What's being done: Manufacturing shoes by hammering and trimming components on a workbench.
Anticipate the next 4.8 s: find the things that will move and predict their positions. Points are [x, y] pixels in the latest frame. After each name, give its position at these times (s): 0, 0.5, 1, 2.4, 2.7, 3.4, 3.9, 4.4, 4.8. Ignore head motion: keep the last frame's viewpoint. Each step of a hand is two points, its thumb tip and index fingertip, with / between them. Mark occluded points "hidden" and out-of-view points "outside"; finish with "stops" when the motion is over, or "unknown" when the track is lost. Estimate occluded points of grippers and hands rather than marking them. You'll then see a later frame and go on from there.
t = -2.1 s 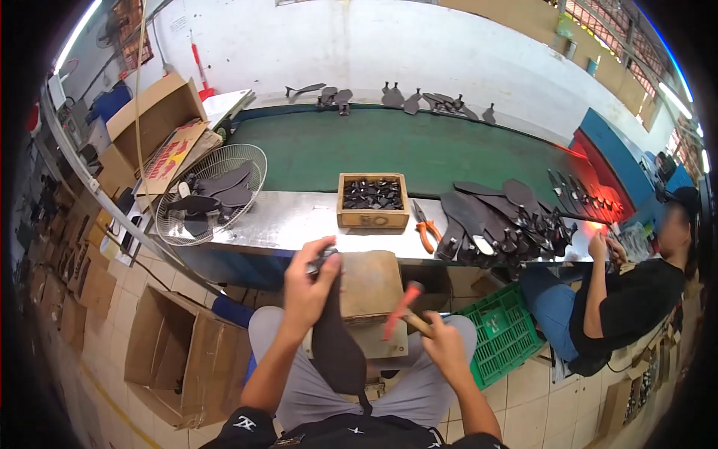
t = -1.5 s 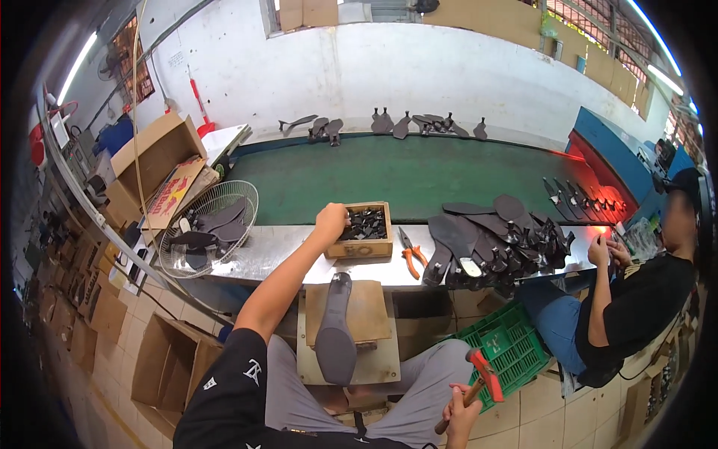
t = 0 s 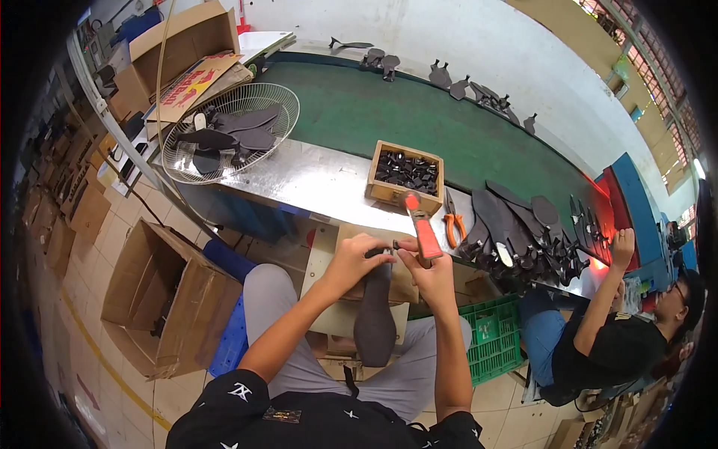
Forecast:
red-headed hammer with wooden handle: [424, 238] [399, 249] [421, 246] [390, 275] [394, 290] stops
dark heeled shoe sole: [376, 306] [378, 310] [378, 312] [371, 385] [369, 411] [365, 443] [368, 410] [245, 185] [263, 121]
small black heel tip: [389, 250] [379, 254] [386, 252] [386, 342] [396, 372] [404, 414] [407, 373] hidden hidden
left hand: [388, 259]/[386, 245] [384, 262]/[385, 248] [385, 263]/[384, 250] [384, 356]/[365, 354] [386, 389]/[382, 396] [386, 430]/[393, 432] [396, 391]/[397, 399] [232, 152]/[233, 140] [219, 133]/[198, 113]
right hand: [400, 253]/[403, 244] [400, 263]/[400, 252] [414, 272]/[416, 258] [402, 295]/[400, 273] [401, 381]/[390, 355] [403, 435]/[398, 399] [401, 386]/[400, 362] [565, 251]/[566, 252] [587, 215]/[584, 221]

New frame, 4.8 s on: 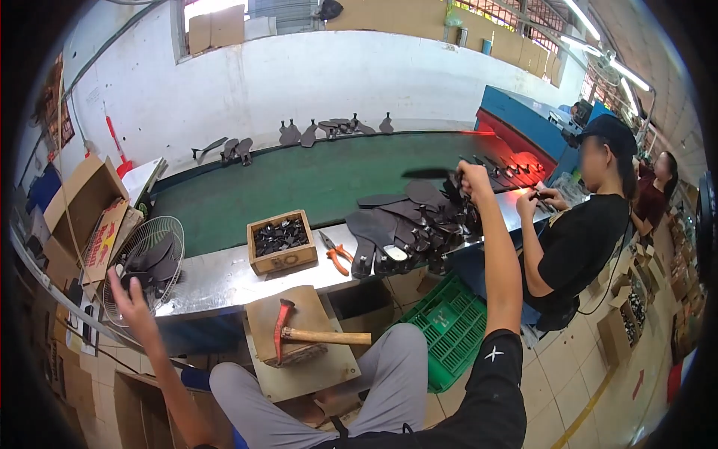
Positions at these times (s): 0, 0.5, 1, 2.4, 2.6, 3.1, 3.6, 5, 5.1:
red-headed hammer with wooden handle: [309, 336] [309, 336] [309, 336] [309, 336] [309, 336] [309, 336] [309, 336] [354, 341] [380, 353]
dark heeled shoe sole: [435, 175] [257, 239] [183, 287] hidden hidden hidden hidden hidden hidden
dark heeled shoe sole: hidden hidden hidden [439, 207] [436, 206] [388, 154] [129, 228] hidden hidden
left hand: [127, 278]/[109, 268] [283, 261]/[253, 222] [181, 256]/[184, 259] [127, 233]/[103, 207] [129, 270]/[105, 245] [215, 241]/[187, 194] [128, 239]/[116, 214] [265, 296]/[250, 273] [268, 295]/[258, 277]
right hand: [457, 164]/[458, 171] [279, 213]/[259, 222] [386, 274]/[376, 281] [445, 215]/[452, 209] [444, 220]/[449, 211] [378, 154]/[384, 153] [436, 198]/[449, 191] [379, 357]/[379, 344] [395, 368]/[392, 359]

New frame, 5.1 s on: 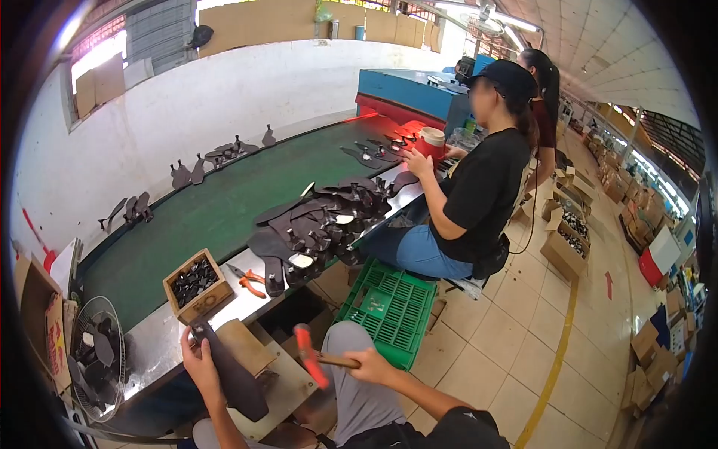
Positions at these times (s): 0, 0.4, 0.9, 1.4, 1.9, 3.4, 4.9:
red-headed hammer with wooden handle: [328, 359] [372, 356] [358, 353] [314, 309] [281, 324] [229, 337] [265, 297]
dark heeled shoe sole: [231, 374] [229, 377] [229, 377] [229, 377] [229, 377] [269, 386] [272, 386]
small black heel tip: hidden hidden hidden [215, 305] [246, 352] [220, 353] [226, 347]
left hand: [205, 343]/[189, 329] [191, 286]/[187, 281] [200, 289]/[197, 287] [206, 314]/[213, 313] [219, 348]/[207, 342] [231, 352]/[220, 341] [239, 361]/[202, 334]
right hand: [348, 368]/[341, 360] [356, 366]/[355, 370] [341, 365]/[345, 369] [285, 334]/[278, 322] [249, 352]/[244, 344] [234, 345]/[223, 337] [240, 354]/[221, 332]

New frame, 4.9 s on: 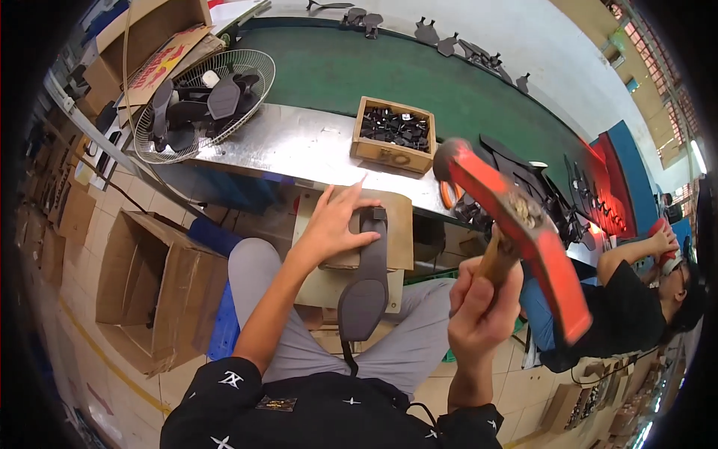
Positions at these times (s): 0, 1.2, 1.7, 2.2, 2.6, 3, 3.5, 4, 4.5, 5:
red-headed hammer with wooden handle: [505, 241] [384, 248] [384, 248] [384, 248] [384, 248] [413, 284] [461, 347] [457, 309] [501, 258] [494, 241]
dark heeled shoe sole: [368, 278] [371, 407] [279, 253] [209, 93] stops
small black heel tip: [379, 214] [395, 355] hidden hidden hidden hidden hidden hidden hidden hidden
dark heeled shoe sole: hidden hidden hidden [503, 160] [321, 220] [338, 290] [376, 230] stops
left hand: [376, 237]/[367, 180] [390, 376]/[380, 379] [274, 269]/[275, 244] [248, 138]/[243, 116] [382, 229]/[373, 170] [368, 227]/[343, 185] [399, 135]/[389, 116] [384, 103]/[379, 101] [424, 236]/[427, 221] [403, 220]/[398, 198]
right hand: [429, 259]/[437, 224] [412, 370]/[377, 356] [459, 257]/[450, 250] [510, 167]/[518, 168] [445, 224]/[378, 228] [432, 318]/[438, 306] [435, 348]/[434, 350] [436, 310]/[431, 309] [455, 260]/[454, 237] [438, 248]/[441, 231]

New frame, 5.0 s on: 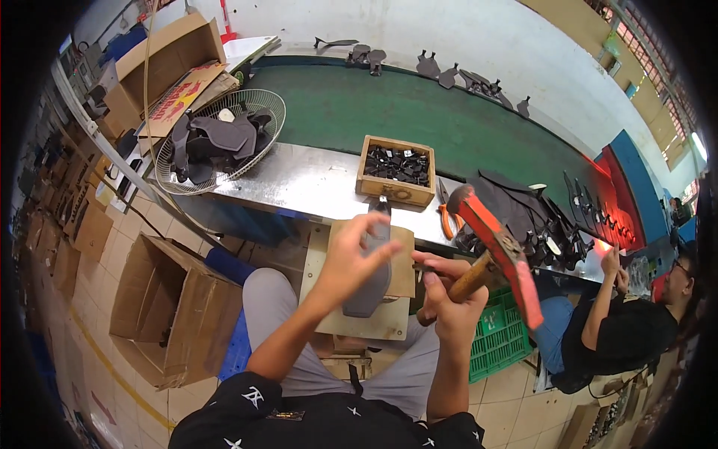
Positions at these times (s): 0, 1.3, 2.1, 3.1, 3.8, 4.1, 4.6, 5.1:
red-headed hammer with wooden handle: [482, 267] [388, 258] [416, 254] [405, 251] [383, 266] [378, 284] stops
dark heeled shoe sole: [371, 264] [365, 306] [366, 301] [369, 301] [368, 385] [368, 414] outside [394, 355]
small black heel tip: [424, 269] hidden [379, 241] [377, 242] [367, 327] [375, 365] [394, 421] hidden
left hand: [398, 252]/[394, 231] [377, 251]/[381, 235] [381, 252]/[379, 238] [381, 266]/[355, 203] [366, 345]/[362, 346] [367, 382]/[376, 389] [371, 436]/[377, 440] [409, 322]/[420, 293]
right hand: [428, 277]/[429, 261] [392, 248]/[386, 236] [418, 286]/[417, 265] [405, 279]/[411, 252] [392, 289]/[392, 264] [379, 368]/[367, 341] [389, 437]/[391, 407] [385, 389]/[388, 352]

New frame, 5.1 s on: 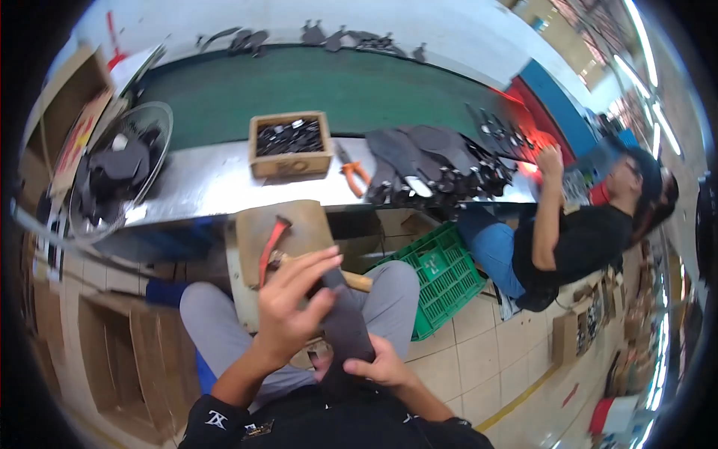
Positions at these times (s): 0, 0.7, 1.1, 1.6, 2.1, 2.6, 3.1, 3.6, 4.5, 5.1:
red-headed hammer with wooden handle: [286, 262] [286, 262] [286, 262] [297, 243] [368, 284] [393, 304] [410, 283] [424, 235] [358, 198] [310, 194]
dark heeled shoe sole: [346, 329] [452, 279] stops
dark heeled shoe sole: hidden hidden [547, 217] [341, 414] [267, 279] [267, 267] [267, 267] [267, 267] [269, 282] [297, 283]
small black heel tip: hidden hidden hidden hidden hidden hidden hidden [337, 275] [306, 229] [284, 220]
left hand: [339, 293]/[339, 260] [342, 270]/[334, 230] [362, 257]/[361, 209] [304, 321]/[260, 259] [272, 232]/[266, 211] [277, 141]/[275, 140] [284, 135]/[282, 137] [307, 289]/[318, 277] [277, 222]/[262, 193] [287, 235]/[281, 221]
right hand: [344, 366]/[334, 328] [473, 204]/[482, 199] [493, 174]/[495, 159] [320, 277]/[340, 224] [381, 294]/[379, 276] [375, 312]/[372, 310] [380, 289]/[379, 270] [345, 285]/[338, 260] [314, 241]/[316, 231] [291, 224]/[291, 215]

